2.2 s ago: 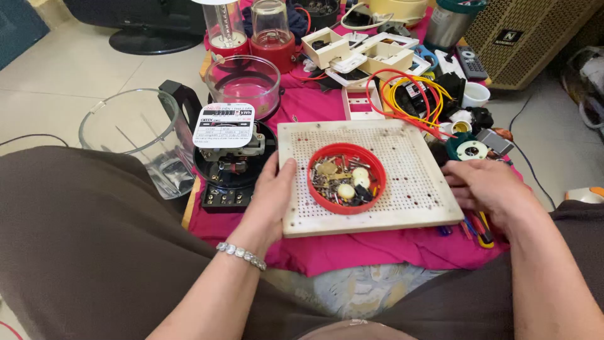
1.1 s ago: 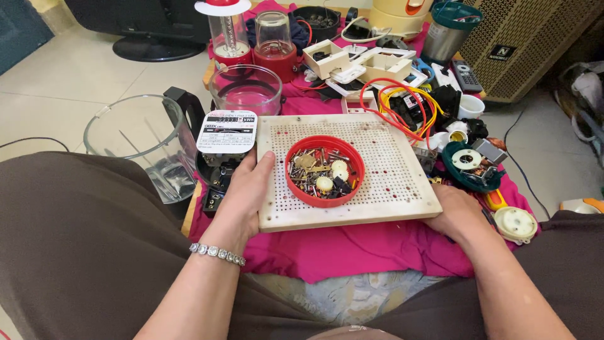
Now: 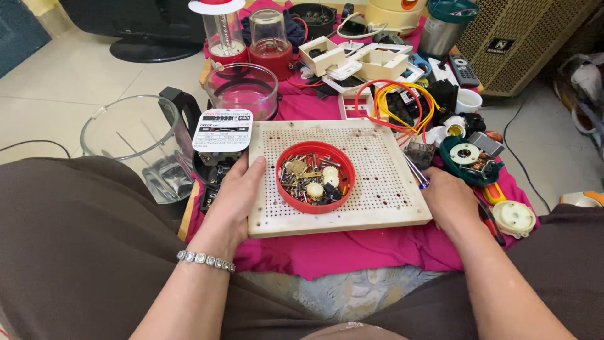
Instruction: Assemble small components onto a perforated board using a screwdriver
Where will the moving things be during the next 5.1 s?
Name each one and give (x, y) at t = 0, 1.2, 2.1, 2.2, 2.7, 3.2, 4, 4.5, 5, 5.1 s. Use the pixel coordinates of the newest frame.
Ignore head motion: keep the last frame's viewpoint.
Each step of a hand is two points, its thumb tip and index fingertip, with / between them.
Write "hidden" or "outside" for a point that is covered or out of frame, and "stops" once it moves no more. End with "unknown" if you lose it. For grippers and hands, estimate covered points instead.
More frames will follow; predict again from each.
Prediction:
white perforated board: (334, 177) (340, 204) (350, 200) (350, 200) (349, 203) stops
red round lid holding small parts: (315, 177) (327, 206) (338, 206) (338, 205) (337, 207) stops
blue-handled screwdriver: (420, 178) (448, 175) (453, 172) (453, 173) (446, 179) (441, 177) (444, 178) (424, 168) (430, 176) (436, 183)
orange-handled screwdriver: hidden (437, 170) (446, 166) (445, 166) (436, 171) (429, 172) (429, 170) (412, 161) (414, 167) (414, 167)
left hand: (259, 157)/(252, 150) (274, 184)/(271, 168) (291, 182)/(269, 160) (292, 181)/(270, 160) (296, 184)/(279, 159) (276, 187)/(276, 192) (284, 187)/(278, 197) (294, 191)/(283, 176) stops
right hand: (417, 191)/(419, 177) (436, 192)/(443, 186) (442, 188)/(459, 177) (443, 187)/(457, 178) (434, 191)/(453, 187) (428, 190)/(440, 181) (432, 192)/(432, 186) (416, 173)/(426, 158) (426, 171)/(427, 163) (427, 167)/(428, 163)

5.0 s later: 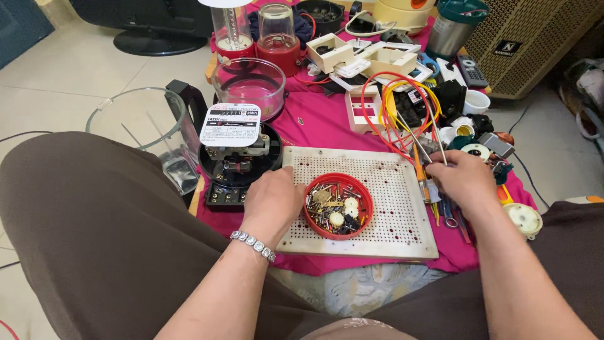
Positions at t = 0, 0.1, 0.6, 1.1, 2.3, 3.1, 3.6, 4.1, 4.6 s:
long red-handled screwdriver: (442, 154) (444, 155) (428, 149) (432, 144) (376, 143) (404, 168) (387, 167) (382, 157) (348, 91)
blue-handled screwdriver: (434, 175) (440, 182) (434, 165) (429, 201) (429, 201) (429, 201) (429, 201) (429, 201) hidden
left hand: (301, 185)/(287, 170) (302, 186)/(287, 171) (301, 186)/(286, 171) (299, 185)/(286, 171) (348, 165)/(351, 158) (305, 164)/(312, 154) (314, 152)/(320, 147) (318, 154)/(325, 149) (319, 150)/(321, 147)
right hand: (429, 170)/(431, 162) (431, 166)/(432, 162) (419, 167)/(422, 142) (411, 162)/(436, 146) (366, 161)/(363, 142) (416, 183)/(410, 170) (396, 175)/(389, 169) (389, 153)/(389, 146) (345, 62)/(343, 76)

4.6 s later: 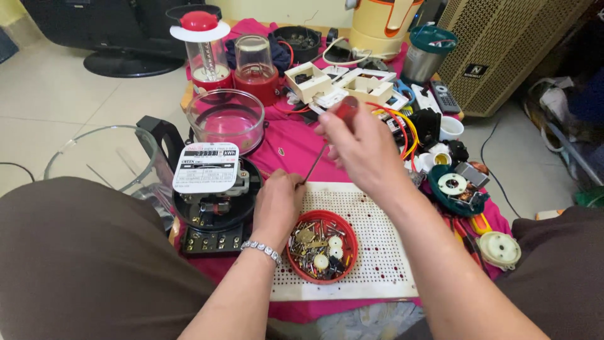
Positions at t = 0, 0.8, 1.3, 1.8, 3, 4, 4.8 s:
long red-handled screwdriver: (328, 142) (304, 130) (315, 132) (321, 139) (340, 138) (318, 153) (317, 152)
right hand: (324, 115)/(323, 125) (293, 127)/(297, 129) (315, 124)/(306, 96) (317, 131)/(313, 116) (334, 116)/(352, 102) (327, 132)/(310, 113) (312, 123)/(311, 93)

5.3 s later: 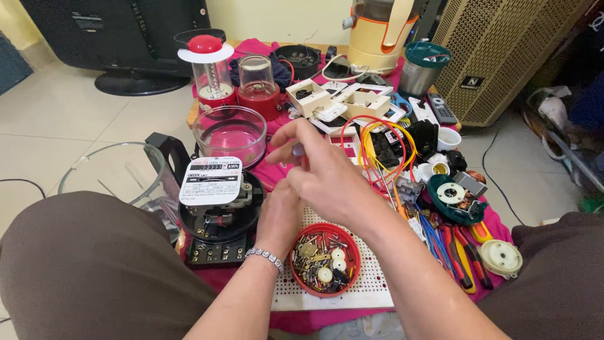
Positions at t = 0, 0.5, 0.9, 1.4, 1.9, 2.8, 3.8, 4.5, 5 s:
white perforated board: (341, 250) (341, 250) (341, 250) (341, 250) (341, 250) (342, 247) (337, 247) (333, 199) (331, 182)
red round lid holding small parts: (325, 260) (325, 260) (329, 262) (323, 185) (307, 167) (309, 170) (309, 170) hidden hidden
long red-handled screwdriver: (303, 162) (334, 162) (418, 153) (419, 159) (417, 159) (393, 201) (396, 215) (423, 185) (436, 187)
small metal screw: hidden hidden (309, 198) (309, 198) (309, 198) (309, 198) (301, 189) (297, 143) (300, 145)
left hand: (304, 196)/(300, 184) (302, 199)/(304, 189) (323, 239)/(317, 232) (299, 187)/(295, 177) (284, 167)/(279, 173) (311, 243)/(298, 212) (286, 207)/(273, 211) (275, 162)/(271, 183) (300, 178)/(276, 165)
right hand: (303, 177)/(278, 147) (342, 156)/(340, 129) (445, 140)/(456, 127) (455, 149)/(461, 140) (449, 149)/(456, 140) (395, 225)/(402, 233) (386, 239)/(395, 233) (407, 184)/(412, 189) (447, 167)/(427, 175)

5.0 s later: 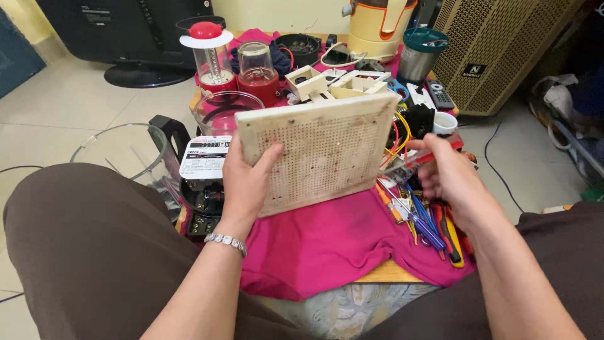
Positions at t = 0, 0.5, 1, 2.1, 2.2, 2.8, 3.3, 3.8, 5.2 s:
long red-handled screwdriver: (420, 158) (378, 236) (383, 187) (363, 191) (363, 191) (364, 192) (352, 171) (353, 169) (357, 186)
left hand: (286, 147)/(265, 135) (281, 148)/(254, 132) (279, 148)/(257, 138) (259, 139)/(237, 120) (261, 139)/(232, 112) (256, 122)/(251, 124) (254, 118)/(257, 139) (254, 119)/(259, 134) (264, 120)/(275, 132)
right hand: (428, 136)/(412, 147) (384, 251)/(371, 230) (405, 212)/(385, 187) (386, 194)/(382, 223) (385, 195)/(362, 192) (377, 196)/(350, 182) (380, 207)/(364, 175) (382, 204)/(363, 167) (375, 208)/(352, 177)

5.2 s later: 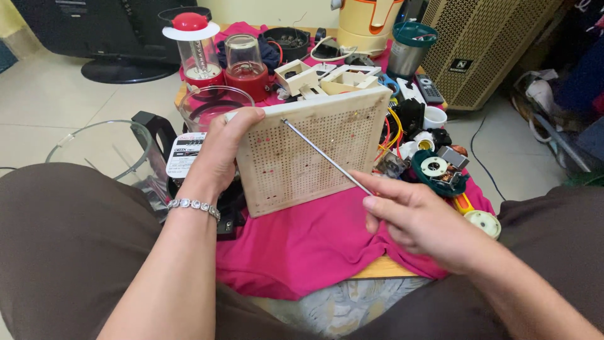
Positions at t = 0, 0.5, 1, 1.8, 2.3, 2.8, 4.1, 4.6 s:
long red-handled screwdriver: (353, 180) (357, 188) (361, 172) (360, 173) (352, 168) (356, 193) (368, 187) (346, 169)
left hand: (257, 112)/(268, 125) (258, 114)/(270, 127) (256, 113)/(269, 125) (256, 113)/(267, 124) (257, 117)/(267, 130) (256, 116)/(267, 129) (264, 107)/(275, 107) (260, 115)/(275, 112)
right hand: (372, 203)/(348, 171) (380, 200)/(346, 180) (377, 202)/(358, 172) (377, 198)/(359, 175) (383, 204)/(362, 171) (375, 202)/(345, 194) (385, 195)/(351, 178) (374, 211)/(358, 167)

